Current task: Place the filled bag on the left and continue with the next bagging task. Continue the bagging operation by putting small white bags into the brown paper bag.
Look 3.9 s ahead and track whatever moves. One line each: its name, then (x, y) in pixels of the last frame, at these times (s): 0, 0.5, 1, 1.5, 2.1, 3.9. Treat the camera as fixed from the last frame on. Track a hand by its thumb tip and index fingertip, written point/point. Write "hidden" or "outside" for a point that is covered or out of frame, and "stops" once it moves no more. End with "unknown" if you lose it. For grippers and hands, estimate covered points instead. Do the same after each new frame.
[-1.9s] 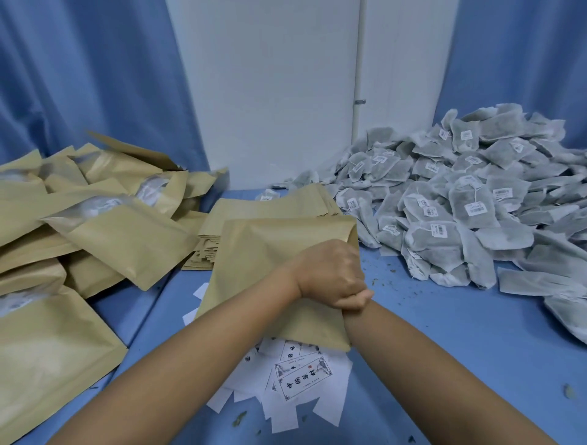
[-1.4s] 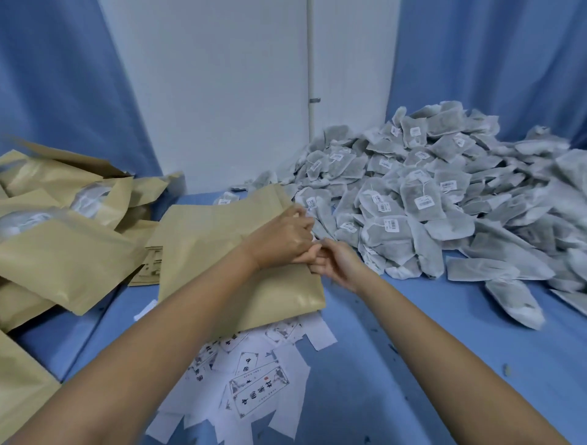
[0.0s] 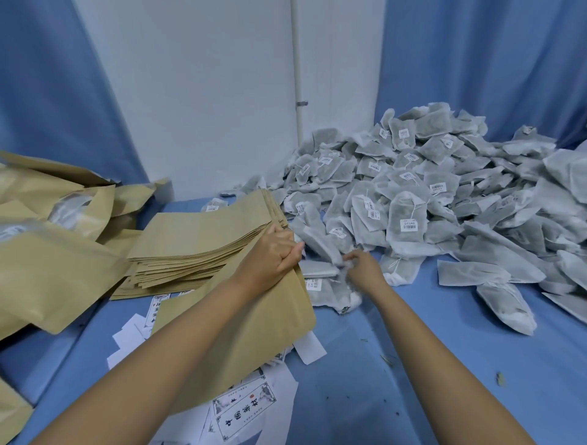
brown paper bag: (240, 317) (218, 313) (206, 329) (189, 328) (195, 301) (176, 290)
bunch of small white bags: (332, 286) (310, 283) (283, 235) hidden hidden hidden
left hand: (299, 236)/(288, 262) (288, 245)/(267, 265) (260, 231)/(250, 261) (251, 223)/(247, 258) (289, 239)/(271, 261) (227, 219)/(216, 243)
right hand: (353, 275)/(344, 262) (307, 299)/(306, 259) (288, 227)/(276, 226) (239, 280)/(239, 287) (276, 286)/(261, 285) (208, 258)/(197, 266)

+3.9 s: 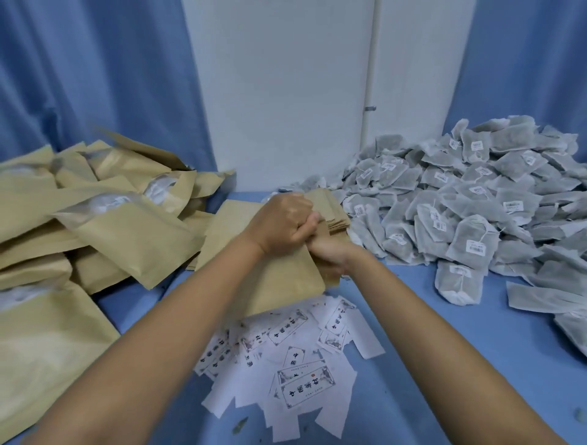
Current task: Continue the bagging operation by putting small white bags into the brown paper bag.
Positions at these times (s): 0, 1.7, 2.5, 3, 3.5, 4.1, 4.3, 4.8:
brown paper bag: (261, 266) (263, 278) (247, 265) (318, 223) (299, 224) (300, 224) (303, 220) (300, 216)
left hand: (315, 208)/(300, 229) (298, 193)/(284, 221) (338, 254)/(321, 263) (284, 253)/(262, 261) (287, 272)/(280, 254) (289, 274)/(280, 255) stops
right hand: (287, 243)/(279, 248) (312, 233)/(310, 229) (304, 204)/(310, 229) (359, 242)/(348, 232) (355, 257)/(354, 256) (350, 260)/(355, 264) (345, 259)/(349, 265) (334, 263)/(337, 269)

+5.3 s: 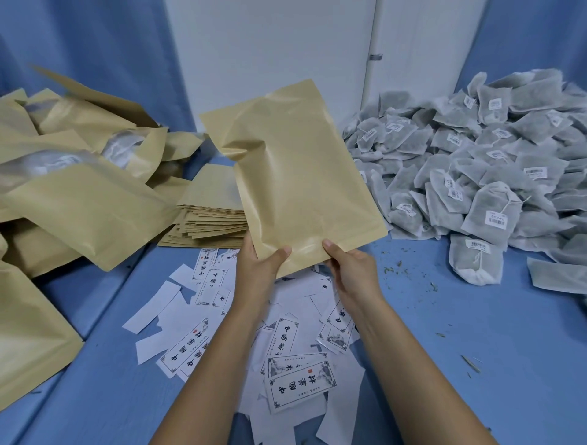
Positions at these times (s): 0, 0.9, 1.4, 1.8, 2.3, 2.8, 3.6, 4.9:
brown paper bag: (295, 179) (295, 173) (296, 178) (310, 188) (300, 185) (277, 168) outside (42, 67)
brown paper bag with window: (213, 187) (213, 187) (213, 187) (213, 187) (213, 187) (213, 187) (213, 187) (278, 243)
left hand: (288, 248)/(274, 225) (277, 235)/(272, 219) (282, 234)/(275, 222) (272, 237)/(275, 221) (255, 232)/(255, 214) (263, 226)/(246, 200) outside (260, 304)/(290, 280)
right hand: (321, 244)/(320, 249) (294, 255)/(313, 273) (280, 264)/(288, 275) (340, 235)/(342, 232) (361, 224)/(360, 222) (342, 218)/(342, 217) (53, 96)/(47, 100) (368, 227)/(371, 223)

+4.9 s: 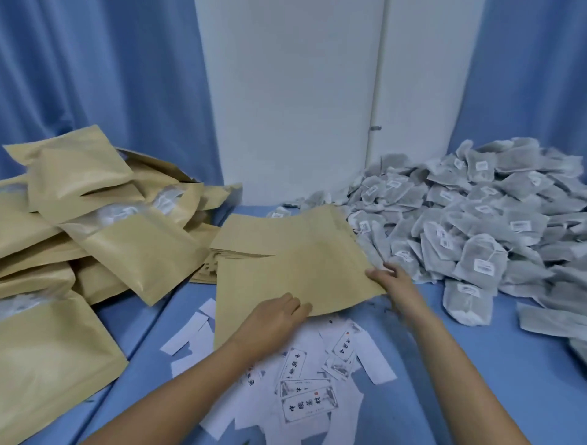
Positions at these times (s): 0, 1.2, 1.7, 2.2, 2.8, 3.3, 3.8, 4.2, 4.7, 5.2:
brown paper bag with window: (293, 280) (323, 324) (321, 319) (330, 315) (335, 292) (324, 275) (358, 302) (414, 306) (425, 287) (427, 280)
bunch of small white bags: (475, 280) (475, 280) (475, 280) (475, 280) (475, 280) (475, 280) (475, 280) (478, 277) (476, 260) (488, 231)
left hand: (275, 334)/(301, 314) (373, 282)/(360, 291) (362, 294)/(360, 306) (364, 296)/(367, 298) (368, 266)/(370, 276) (371, 256)/(375, 261) (395, 266)/(377, 272) (424, 244)/(395, 255) (431, 240)/(407, 250) (427, 242)/(407, 249)
right hand: (367, 271)/(370, 267) (372, 291)/(360, 283) (368, 301)/(366, 295) (372, 299)/(373, 295) (375, 283)/(373, 278) (364, 276)/(359, 292) (369, 292)/(360, 304) (449, 307)/(467, 296) (457, 263)/(489, 257) (471, 240)/(489, 231)

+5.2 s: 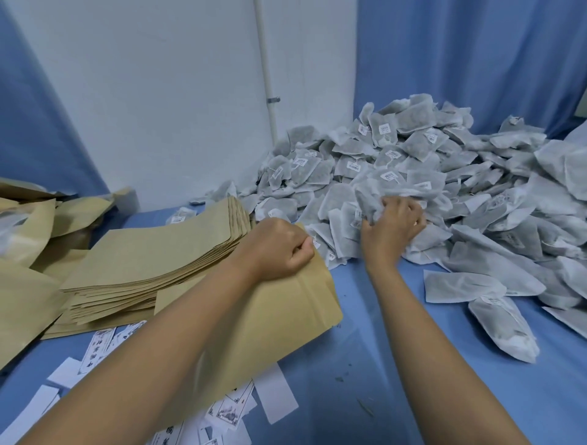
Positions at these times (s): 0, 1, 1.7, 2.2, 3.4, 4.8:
brown paper bag with window: (252, 326) (183, 337) (137, 370) (132, 378) (82, 395) (92, 387)
bunch of small white bags: (387, 202) (341, 239) (233, 288) (232, 308) hidden hidden
left hand: (307, 236)/(286, 250) (242, 233)/(220, 253) (178, 251)/(178, 283) (202, 274)/(198, 298) (136, 265)/(110, 295) (131, 262)/(121, 293)
right hand: (370, 216)/(385, 203) (334, 249)/(345, 236) (242, 299)/(240, 278) (231, 326)/(224, 309) (211, 367)/(215, 353) (196, 279)/(185, 273)

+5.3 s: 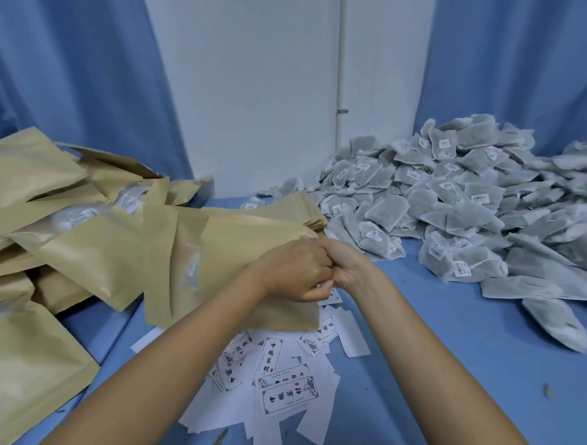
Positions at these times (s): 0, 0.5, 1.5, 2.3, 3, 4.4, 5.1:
brown paper bag with window: (234, 266) (278, 239) (281, 247) (277, 242) (274, 241) (277, 246) (276, 248)
left hand: (330, 272)/(317, 278) (273, 262)/(282, 267) (278, 290)/(272, 277) (276, 286)/(269, 272) (278, 286)/(270, 273) (263, 268)/(275, 268) (264, 270)/(276, 269)
right hand: (301, 238)/(299, 245) (326, 248)/(322, 243) (337, 263)/(339, 267) (338, 259)/(339, 262) (320, 267)/(321, 272) (286, 287)/(294, 296) (271, 297)/(274, 300)

